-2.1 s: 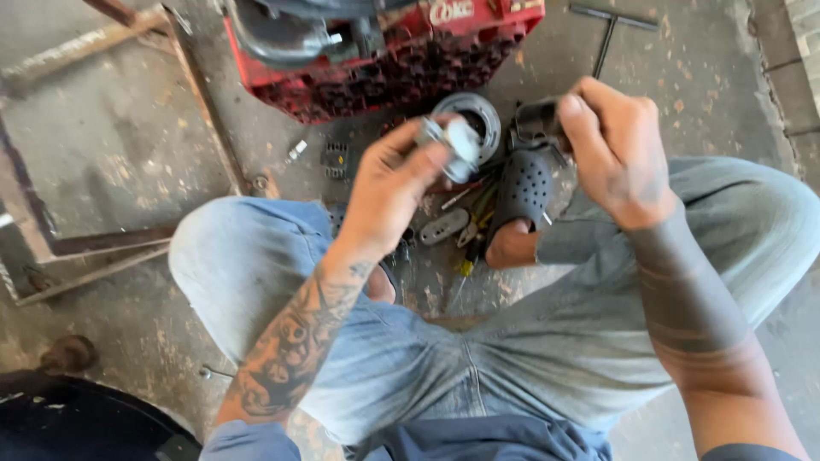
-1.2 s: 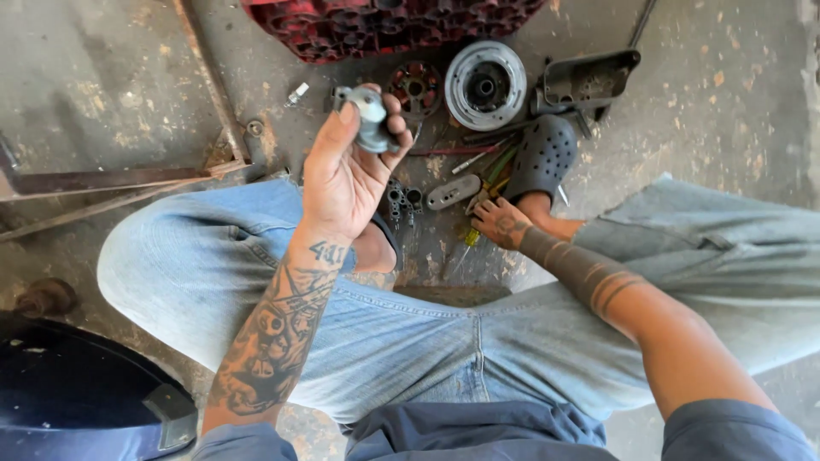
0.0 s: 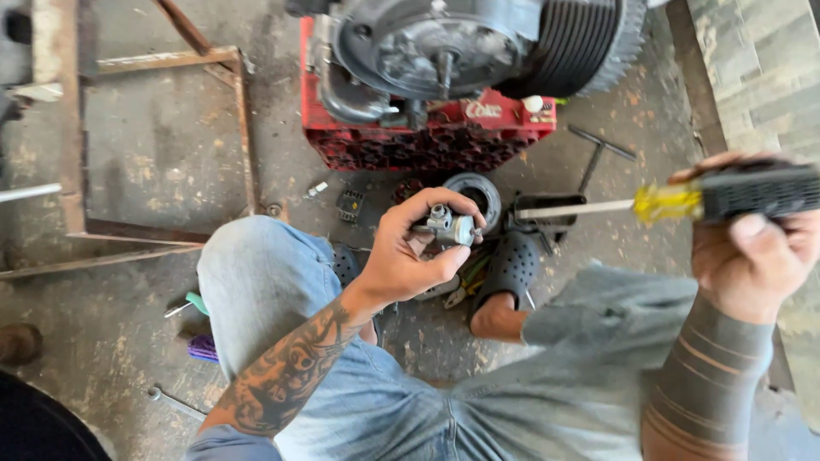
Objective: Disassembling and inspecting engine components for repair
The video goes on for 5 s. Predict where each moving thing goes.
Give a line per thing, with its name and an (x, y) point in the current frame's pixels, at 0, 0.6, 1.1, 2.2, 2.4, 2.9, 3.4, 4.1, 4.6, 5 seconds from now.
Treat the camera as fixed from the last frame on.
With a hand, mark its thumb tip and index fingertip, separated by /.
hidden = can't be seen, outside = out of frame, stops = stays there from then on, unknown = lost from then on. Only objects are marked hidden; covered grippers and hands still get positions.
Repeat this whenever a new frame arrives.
gray metal carburetor cover: (447, 228) (478, 219) (477, 221) (468, 214) (467, 212) (472, 217) (466, 212) (465, 211) (466, 212) (470, 216)
yellow and black screwdriver: (692, 200) (743, 242) (731, 245) (709, 230) (706, 228) (702, 232) (691, 220) stops
left hand: (458, 256)/(470, 215) (486, 244)/(496, 208) (486, 250)/(497, 212) (479, 239)/(489, 202) (478, 238)/(486, 202) (482, 242)/(491, 206) (476, 237)/(484, 201) (475, 235)/(483, 201) (477, 239)/(486, 201) (481, 246)/(490, 206)
right hand: (741, 224)/(751, 162) (794, 282)/outside (776, 278)/outside (795, 252)/outside (791, 234)/outside (798, 240)/outside (801, 236)/(800, 162) (783, 222)/outside (794, 221)/(816, 169) (813, 228)/(803, 167)

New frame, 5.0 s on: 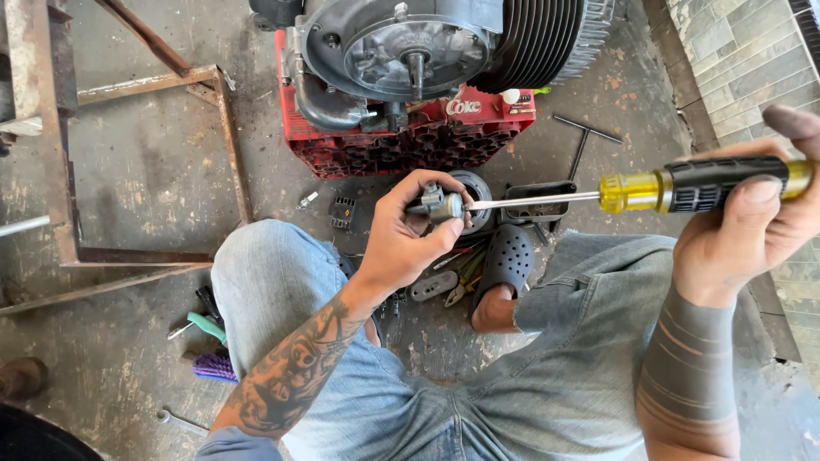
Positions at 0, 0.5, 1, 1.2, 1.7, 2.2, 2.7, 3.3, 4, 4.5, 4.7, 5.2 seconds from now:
gray metal carburetor cover: (439, 204) (440, 204) (435, 199) (432, 195) (431, 197) (438, 201) (437, 201) (436, 199) (432, 196) (424, 194) (417, 187) (418, 187)
yellow and black screwdriver: (646, 192) (645, 195) (634, 188) (629, 182) (630, 186) (637, 191) (632, 192) (619, 179) (620, 178) (610, 182) (600, 173) (604, 178)
left hand: (453, 232)/(458, 192) (455, 230)/(459, 193) (449, 224)/(451, 186) (448, 220)/(449, 184) (445, 222)/(447, 184) (452, 228)/(455, 189) (451, 228)/(454, 189) (451, 224)/(451, 186) (448, 221)/(449, 180) (440, 218)/(440, 180) (434, 209)/(431, 171) (434, 210)/(433, 172)
right hand: (769, 187)/(760, 129) (776, 196)/(794, 127) (782, 188)/(754, 125) (733, 196)/(757, 108) (748, 176)/(773, 95) (771, 187)/(770, 128) (760, 172)/(749, 135) (730, 167)/(710, 112) (745, 189)/(716, 164) (721, 169)/(684, 148) (679, 187)/(687, 123) (689, 183)/(691, 129)

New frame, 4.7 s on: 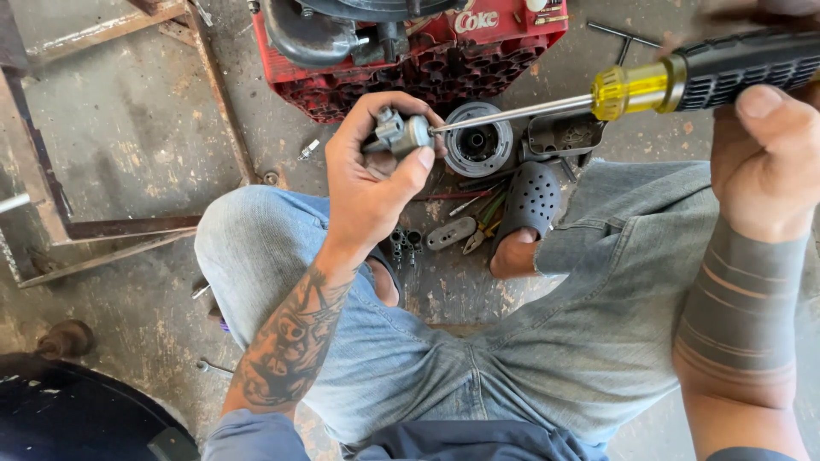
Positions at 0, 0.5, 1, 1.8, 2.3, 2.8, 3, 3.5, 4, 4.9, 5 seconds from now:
gray metal carburetor cover: (402, 133) (402, 134) (405, 140) (401, 134) (406, 141) (410, 142) (412, 146) (409, 144) (407, 140) (415, 150) (414, 150)
yellow and black screwdriver: (641, 90) (646, 96) (647, 106) (637, 99) (642, 101) (645, 102) (646, 111) stops
left hand: (426, 159)/(417, 111) (426, 161)/(420, 112) (428, 167)/(422, 118) (425, 162)/(415, 114) (431, 170)/(422, 119) (433, 171)/(427, 123) (434, 175)/(428, 124) (433, 173)/(427, 125) (431, 171)/(424, 123) (437, 180)/(435, 131) (436, 180)/(431, 130)
right hand: (752, 99)/(780, 0) (771, 93)/(784, 9) (795, 78)/(777, 28) (742, 105)/(767, 13) (775, 92)/outside (750, 93)/(779, 26) (774, 87)/(772, 39) (755, 100)/(777, 33) (724, 119)/(768, 36) (746, 94)/(781, 39) (748, 95)/(767, 48)

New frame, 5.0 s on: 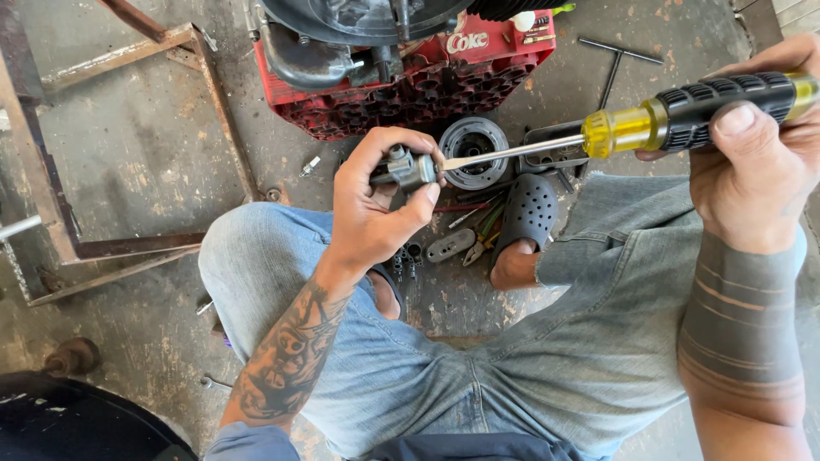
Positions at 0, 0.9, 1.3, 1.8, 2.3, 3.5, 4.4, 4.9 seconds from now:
gray metal carburetor cover: (410, 169) (363, 176) (354, 196) (362, 212) (392, 215) (356, 212) (367, 212) (380, 220)
yellow and black screwdriver: (633, 128) (491, 208) (459, 231) (464, 231) hidden (456, 218) stops
left hand: (432, 196)/(426, 150) (360, 169)/(357, 152) (338, 183)/(350, 179) (348, 194)/(359, 194) (393, 217)/(389, 202) (348, 197)/(356, 188) (368, 236)/(370, 191) (375, 242)/(379, 196)
right hand: (730, 113)/(747, 68) (507, 224)/(514, 199) (479, 241)/(472, 214) (491, 236)/(470, 219) (430, 205)/(427, 188) (533, 74)/(530, 59) (507, 43)/(514, 42) (511, 46)/(513, 43)

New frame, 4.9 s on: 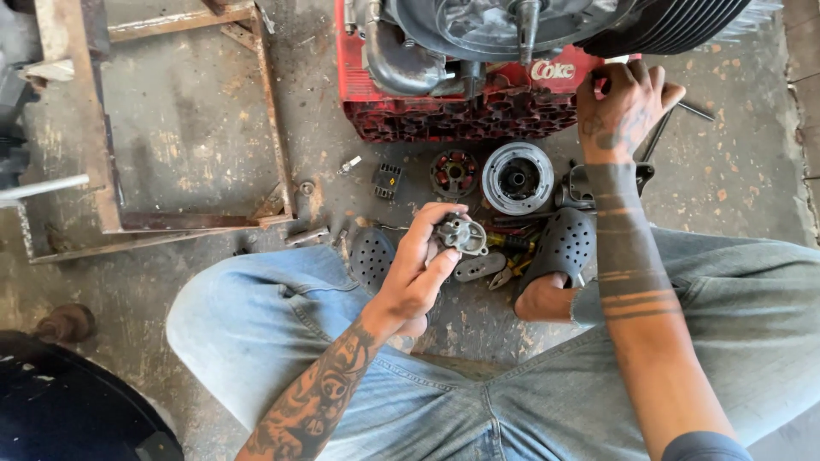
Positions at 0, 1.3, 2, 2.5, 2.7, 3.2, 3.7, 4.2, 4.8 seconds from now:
gray metal carburetor cover: (461, 236) (558, 287) (581, 300) (586, 294) (584, 289) (566, 262) (467, 218) (471, 206) (576, 223)
white plastic carburetor float: (616, 59) (616, 59) (616, 59) (616, 59) (616, 59) (616, 59) (616, 59) (627, 99) (642, 155)
small metal pin: hidden (594, 244) (606, 259) (611, 258) (615, 259) (707, 200) hidden hidden hidden
left hand: (451, 257)/(465, 210) (541, 312)/(578, 230) (569, 323)/(609, 245) (573, 320)/(615, 245) (568, 311)/(612, 239) (534, 267)/(584, 208) (451, 199)/(484, 184) (456, 189)/(478, 163) (564, 220)/(578, 176)
right hand: (593, 75)/(597, 73) (601, 252)/(595, 234) (618, 271)/(605, 252) (615, 269)/(620, 253) (615, 269)/(620, 256) (689, 211)/(703, 202) (617, 88)/(634, 73) (599, 72)/(625, 63) (613, 186)/(654, 140)

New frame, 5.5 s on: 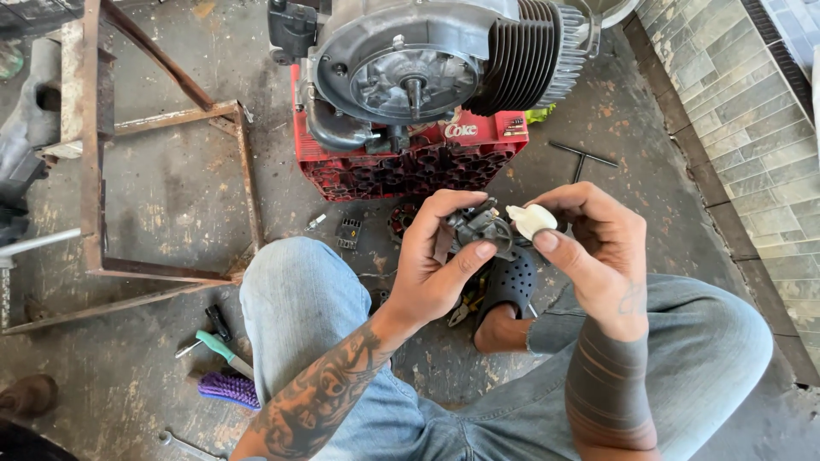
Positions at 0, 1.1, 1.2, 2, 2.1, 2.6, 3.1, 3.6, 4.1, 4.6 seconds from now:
gray metal carburetor cover: (479, 227) (478, 226) (479, 225) (478, 246) (475, 246) (480, 251) (471, 256) (424, 230) (370, 201) (357, 194)
white plastic carburetor float: (533, 222) (523, 218) (524, 219) (514, 257) (509, 261) (503, 282) (478, 292) (415, 247) (357, 204) (346, 196)
left hand: (497, 245)/(490, 197) (516, 249)/(495, 199) (518, 250)/(499, 198) (491, 256)/(500, 227) (484, 258)/(494, 231) (476, 271)/(498, 237) (477, 267)/(474, 242) (414, 219)/(417, 200) (349, 174)/(353, 171) (337, 170)/(343, 170)
right hand: (535, 240)/(531, 214) (517, 230)/(523, 212) (514, 231)/(524, 214) (501, 278)/(531, 253) (493, 283)/(526, 258) (486, 301)/(525, 288) (468, 293)/(506, 310) (661, 198)/(685, 196) (536, 154)/(541, 140) (533, 131)/(534, 119)

